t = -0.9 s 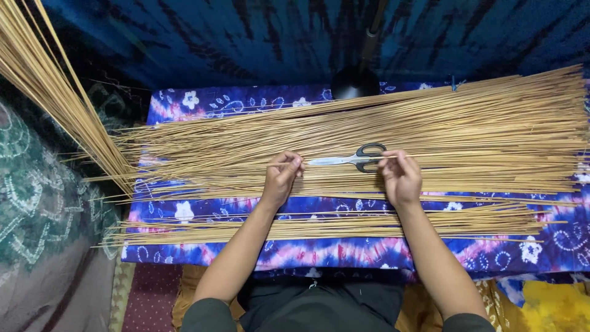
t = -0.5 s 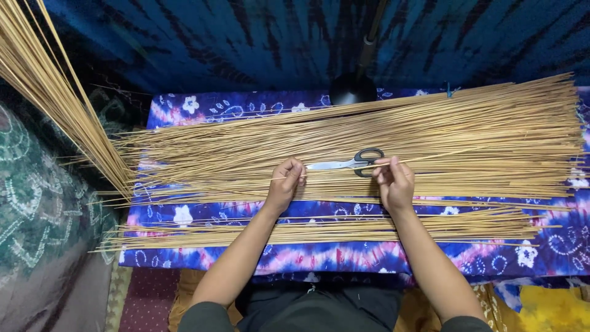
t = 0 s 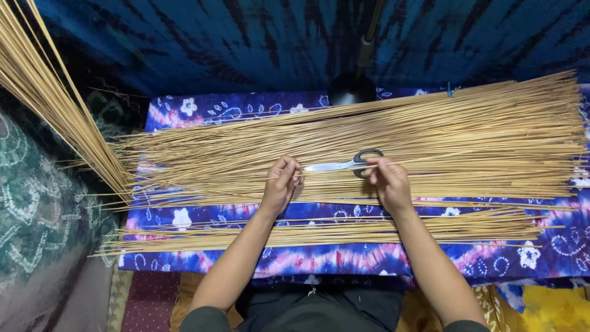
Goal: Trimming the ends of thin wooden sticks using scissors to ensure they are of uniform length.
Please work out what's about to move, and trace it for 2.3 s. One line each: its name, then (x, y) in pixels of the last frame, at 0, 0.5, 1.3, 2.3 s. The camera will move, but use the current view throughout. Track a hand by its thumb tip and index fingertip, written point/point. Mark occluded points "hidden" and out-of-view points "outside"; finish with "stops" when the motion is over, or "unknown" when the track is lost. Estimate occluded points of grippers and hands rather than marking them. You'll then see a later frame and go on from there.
left hand: (292, 160)/(295, 168) (292, 162)/(300, 164) (296, 162)/(307, 164) (289, 161)/(300, 163)

